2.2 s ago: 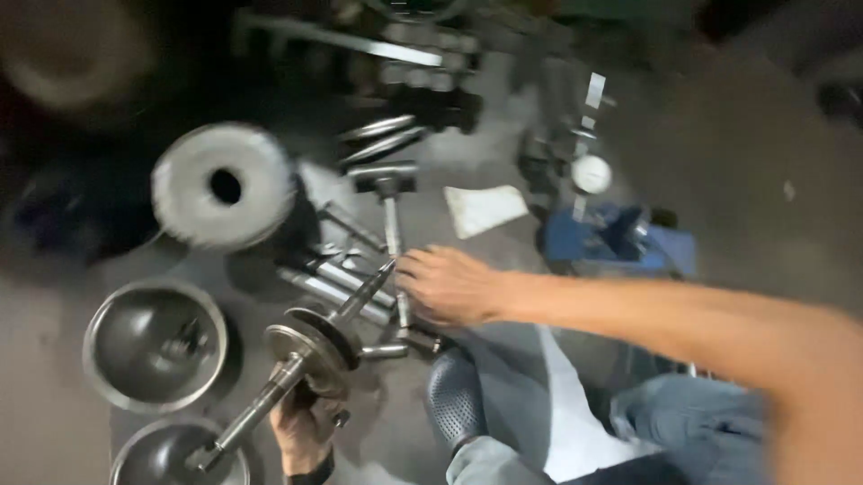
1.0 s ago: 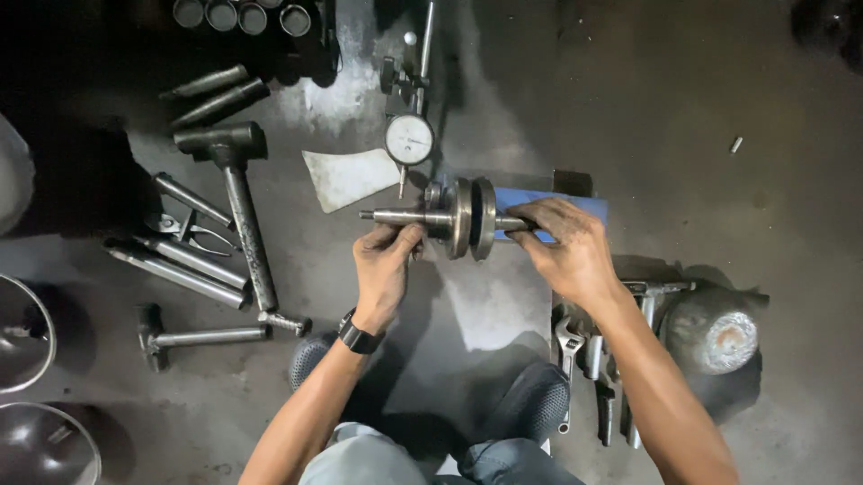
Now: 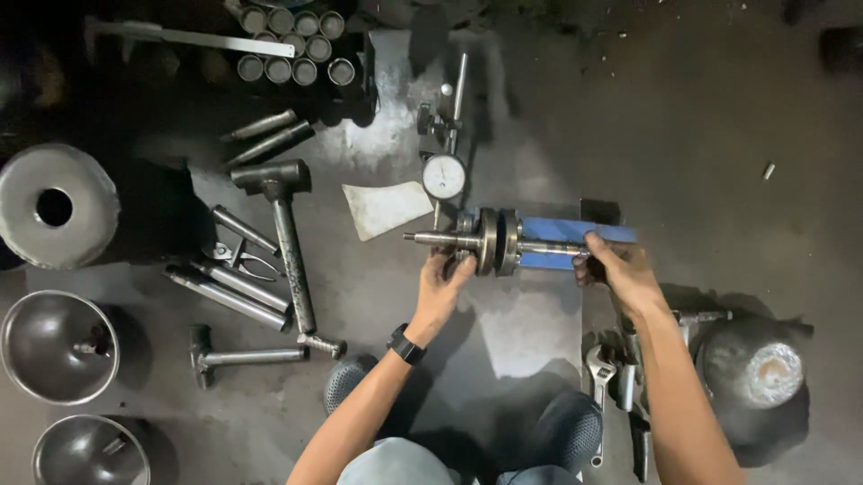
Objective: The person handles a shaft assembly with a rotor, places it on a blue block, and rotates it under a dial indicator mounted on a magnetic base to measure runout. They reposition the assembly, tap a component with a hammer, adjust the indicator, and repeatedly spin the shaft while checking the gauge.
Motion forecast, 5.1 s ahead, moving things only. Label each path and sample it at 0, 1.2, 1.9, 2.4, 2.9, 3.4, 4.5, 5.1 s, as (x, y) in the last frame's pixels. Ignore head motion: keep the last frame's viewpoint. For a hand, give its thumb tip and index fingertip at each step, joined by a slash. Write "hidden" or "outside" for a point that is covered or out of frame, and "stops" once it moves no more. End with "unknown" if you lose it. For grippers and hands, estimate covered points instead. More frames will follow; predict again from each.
steel crankshaft assembly: (496, 242) (495, 241) (496, 240) (494, 240) (494, 241) (495, 242) (466, 295) (508, 334)
left hand: (471, 261)/(467, 251) (472, 260)/(468, 249) (472, 258)/(466, 245) (470, 259)/(462, 243) (469, 260)/(465, 245) (468, 258)/(460, 243) (411, 266)/(449, 246) (565, 233)/(590, 264)
right hand: (591, 235)/(582, 250) (582, 252)/(579, 248) (585, 251)/(580, 244) (580, 254)/(580, 247) (589, 225)/(591, 218) (512, 190)/(518, 180) (498, 361)/(526, 292) (575, 407)/(557, 370)

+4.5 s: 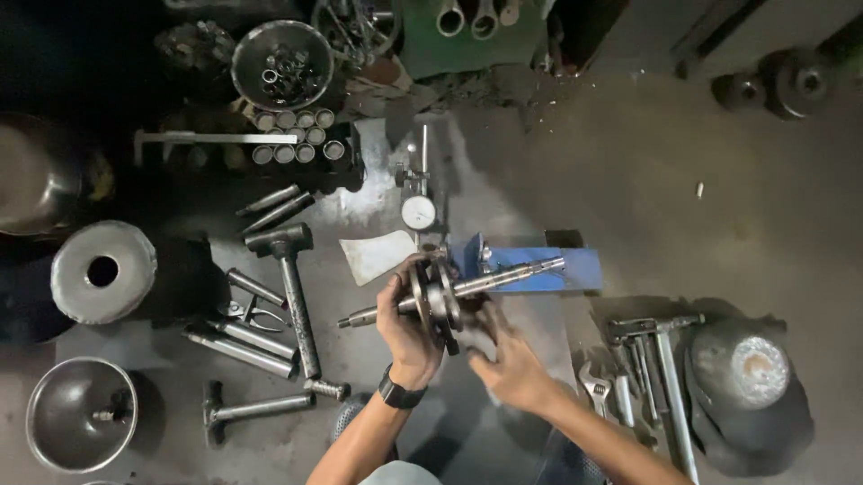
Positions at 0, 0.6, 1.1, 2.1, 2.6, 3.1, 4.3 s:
steel crankshaft assembly: (437, 296) (467, 310) (469, 264) (464, 265) (467, 269) (469, 272) (457, 271)
left hand: (390, 277)/(419, 260) (498, 231)/(529, 259) (428, 284)/(426, 264) (428, 280)/(431, 281) (447, 288)/(441, 279) (447, 289)/(444, 283) (438, 290)/(434, 281)
right hand: (472, 352)/(485, 289) (512, 336)/(496, 313) (484, 249)/(483, 236) (466, 272)/(469, 253) (526, 250)/(528, 255) (516, 277)/(516, 267) (513, 274)/(512, 266)

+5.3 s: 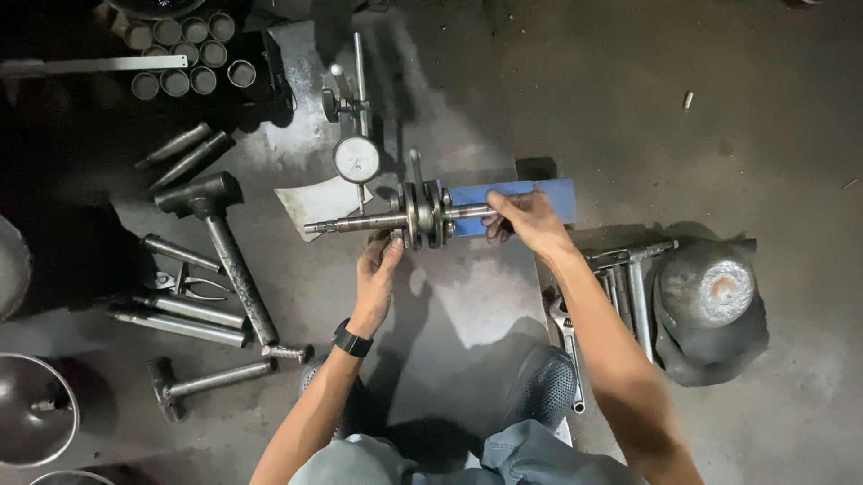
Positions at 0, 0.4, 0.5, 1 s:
right hand: (491, 196)/(489, 215) (487, 210)/(485, 200) (494, 198)/(486, 201) (487, 216)/(487, 201)

